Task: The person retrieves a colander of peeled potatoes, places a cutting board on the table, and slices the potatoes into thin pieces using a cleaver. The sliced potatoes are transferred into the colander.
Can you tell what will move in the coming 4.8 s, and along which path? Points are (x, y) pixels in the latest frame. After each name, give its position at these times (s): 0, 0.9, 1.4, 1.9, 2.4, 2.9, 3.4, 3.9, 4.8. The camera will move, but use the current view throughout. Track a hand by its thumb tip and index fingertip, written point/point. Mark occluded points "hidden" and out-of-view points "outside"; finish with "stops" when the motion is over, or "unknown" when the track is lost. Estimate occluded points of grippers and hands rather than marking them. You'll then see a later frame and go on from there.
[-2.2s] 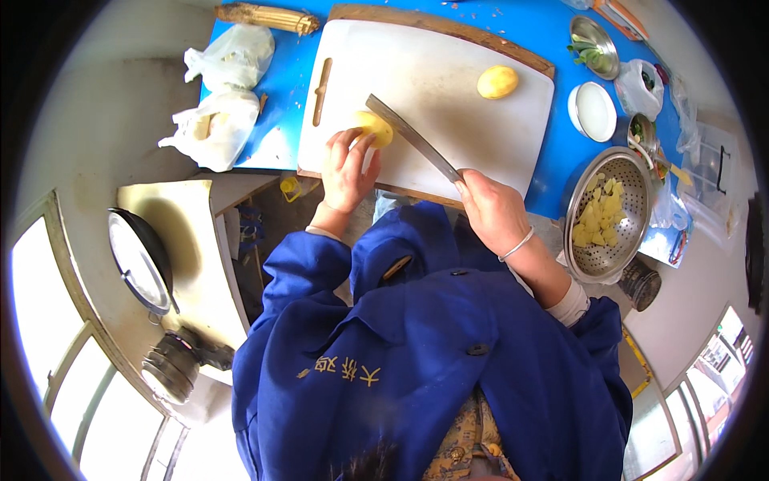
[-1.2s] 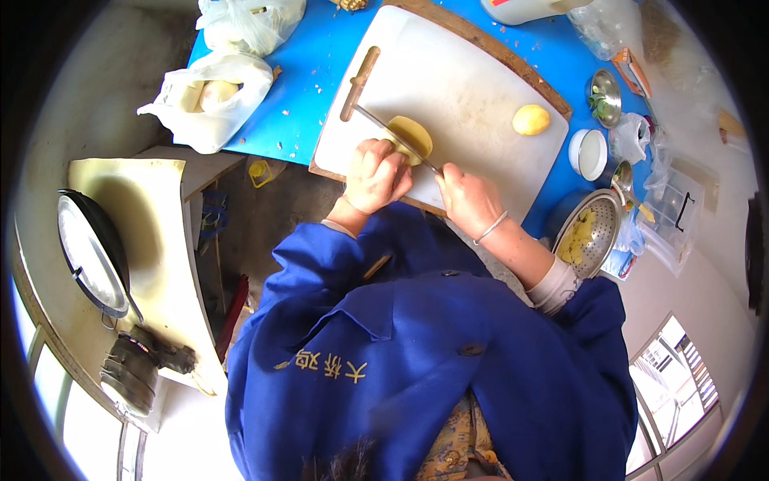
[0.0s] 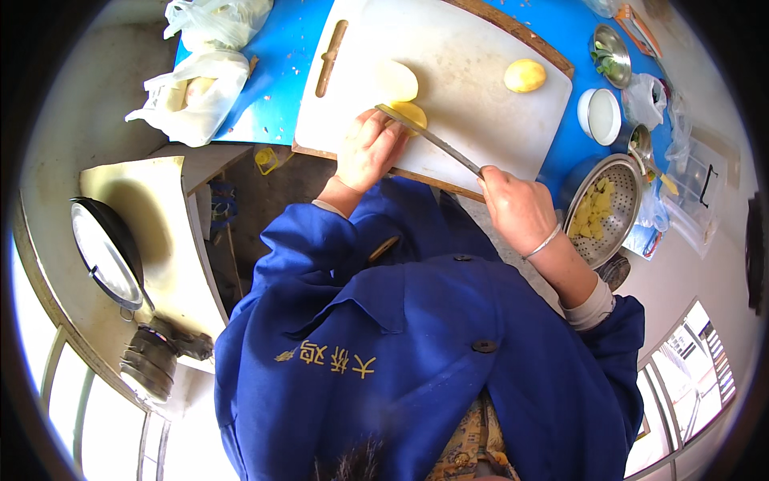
steel cleaver: (430, 137) (497, 147) (481, 161) (508, 160) (503, 156) (504, 154) (483, 145) (481, 139) (477, 137)
peeled potato: (404, 119) (449, 137) (462, 133) (460, 126) (455, 122) (459, 123) (461, 121) (461, 125) (461, 127)
left hand: (403, 133)/(404, 120) (439, 153)/(439, 129) (449, 150)/(464, 142) (444, 143)/(464, 122) (439, 139)/(455, 125) (446, 135)/(457, 124) (451, 128)/(466, 119) stops
right hand: (481, 184)/(492, 185) (517, 202)/(521, 207) (516, 220)/(516, 197) (524, 213)/(524, 202) (520, 208)/(520, 201) (518, 206)/(519, 199) (516, 200)/(515, 187) (514, 193)/(514, 186) (516, 190)/(519, 188)

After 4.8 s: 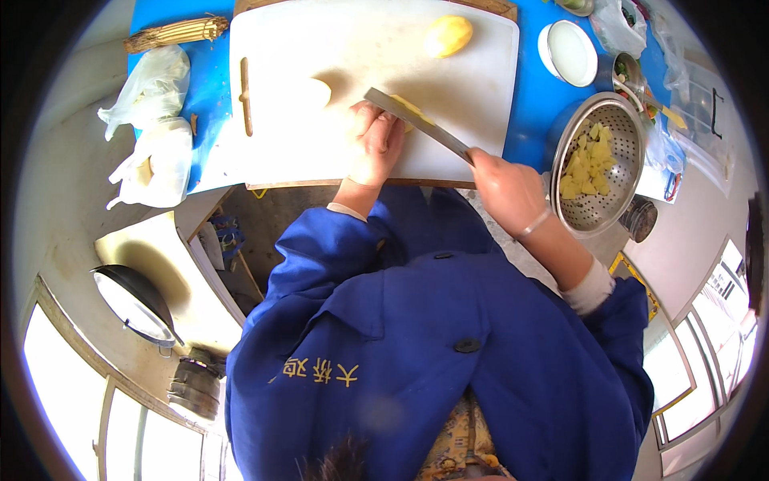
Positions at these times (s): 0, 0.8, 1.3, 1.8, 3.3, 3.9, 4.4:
steel cleaver: (418, 121) (413, 114) (401, 99) (407, 119) (430, 102) (411, 120) (411, 116)
left hand: (396, 119)/(399, 112) (390, 122)/(397, 111) (389, 119)/(391, 109) stops
right hand: (478, 167)/(481, 164) (472, 160)/(477, 154) (452, 141)/(464, 141) (471, 157)/(476, 152) (487, 146)/(488, 140) (480, 157)/(484, 153) (472, 154)/(478, 149)

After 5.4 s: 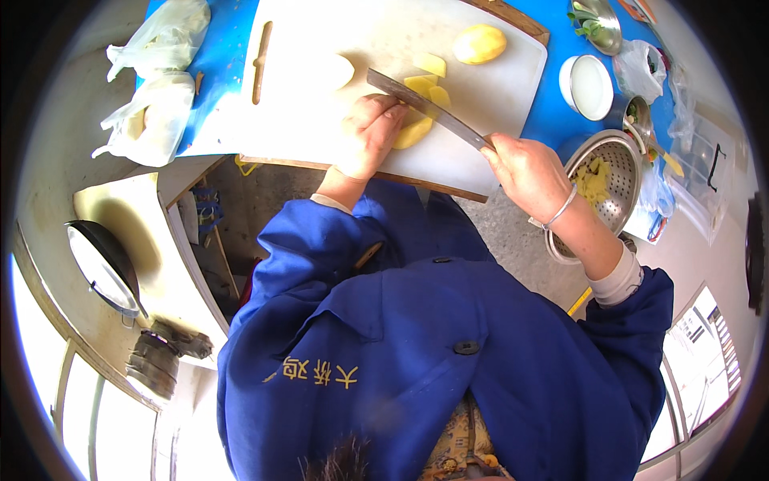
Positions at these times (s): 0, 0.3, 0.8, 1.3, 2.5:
steel cleaver: (427, 107) (427, 82) (445, 127) (451, 148) (417, 122)
peeled potato: (400, 109) (402, 107) (414, 139) (424, 145) (409, 133)
left hand: (399, 114)/(406, 106) (401, 121)/(406, 108) (415, 158)/(409, 134) (420, 161)/(426, 145) (410, 147)/(416, 139)
right hand: (483, 153)/(499, 156) (474, 131)/(488, 136) (487, 180)/(493, 176) (496, 196)/(499, 188) (473, 167)/(478, 164)

